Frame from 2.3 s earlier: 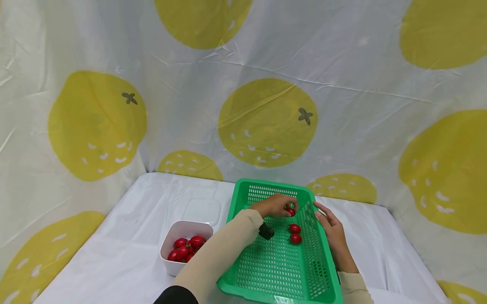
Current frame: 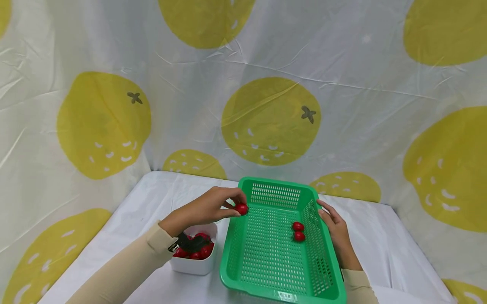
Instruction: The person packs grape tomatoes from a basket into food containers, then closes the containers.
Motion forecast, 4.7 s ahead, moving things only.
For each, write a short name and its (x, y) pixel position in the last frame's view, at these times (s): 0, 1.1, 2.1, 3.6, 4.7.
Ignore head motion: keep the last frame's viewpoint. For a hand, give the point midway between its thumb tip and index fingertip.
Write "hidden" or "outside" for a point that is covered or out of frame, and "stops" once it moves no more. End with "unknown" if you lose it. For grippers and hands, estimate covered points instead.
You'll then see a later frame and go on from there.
red grape tomato: (241, 209) (196, 221) (191, 231) stops
left hand: (247, 213) (202, 226) (197, 228) (225, 211) (295, 211)

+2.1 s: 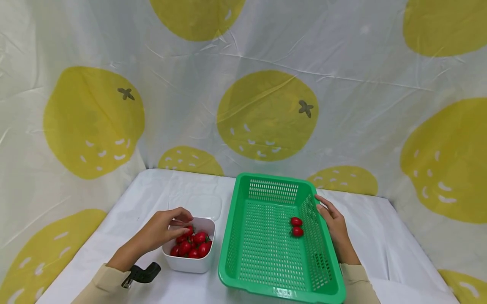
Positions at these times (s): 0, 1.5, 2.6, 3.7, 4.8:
left hand: (194, 227) (223, 210) (294, 209) (315, 219) (307, 227)

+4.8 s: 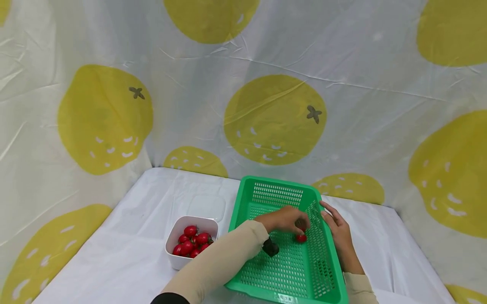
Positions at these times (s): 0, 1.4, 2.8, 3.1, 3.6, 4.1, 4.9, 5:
red grape tomato: (301, 238) (299, 240) (300, 236) (301, 236) (302, 234) (305, 229) stops
left hand: (311, 233) (307, 247) (308, 242) (309, 242) (309, 239) (313, 234) stops

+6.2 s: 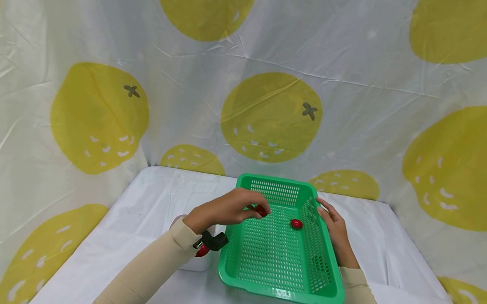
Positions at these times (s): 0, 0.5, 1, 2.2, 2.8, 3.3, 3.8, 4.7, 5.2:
red grape tomato: (261, 211) (234, 210) (215, 214) (199, 247) (199, 249) (194, 248) stops
left hand: (269, 220) (242, 218) (224, 221) (206, 250) (204, 251) (204, 246) (207, 237) (248, 212) (276, 206)

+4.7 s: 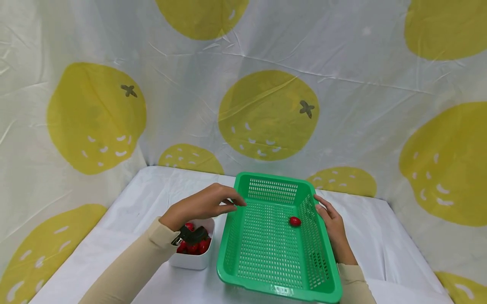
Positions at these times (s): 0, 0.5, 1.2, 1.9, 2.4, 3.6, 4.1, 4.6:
left hand: (246, 210) (273, 204) (294, 199) (308, 207) (307, 210) (302, 224) stops

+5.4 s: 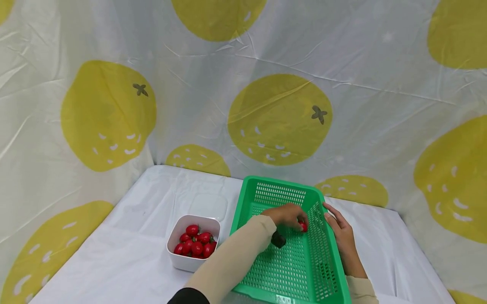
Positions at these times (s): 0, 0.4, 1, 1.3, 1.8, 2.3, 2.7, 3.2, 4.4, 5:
red grape tomato: (303, 226) (307, 222) (310, 220) (311, 216) (298, 205) (279, 204) (259, 202) (232, 203) (191, 220) (187, 227)
left hand: (311, 230) (315, 226) (318, 222) (320, 219) (306, 208) (286, 208) (265, 206) (238, 206) (197, 223) (195, 230)

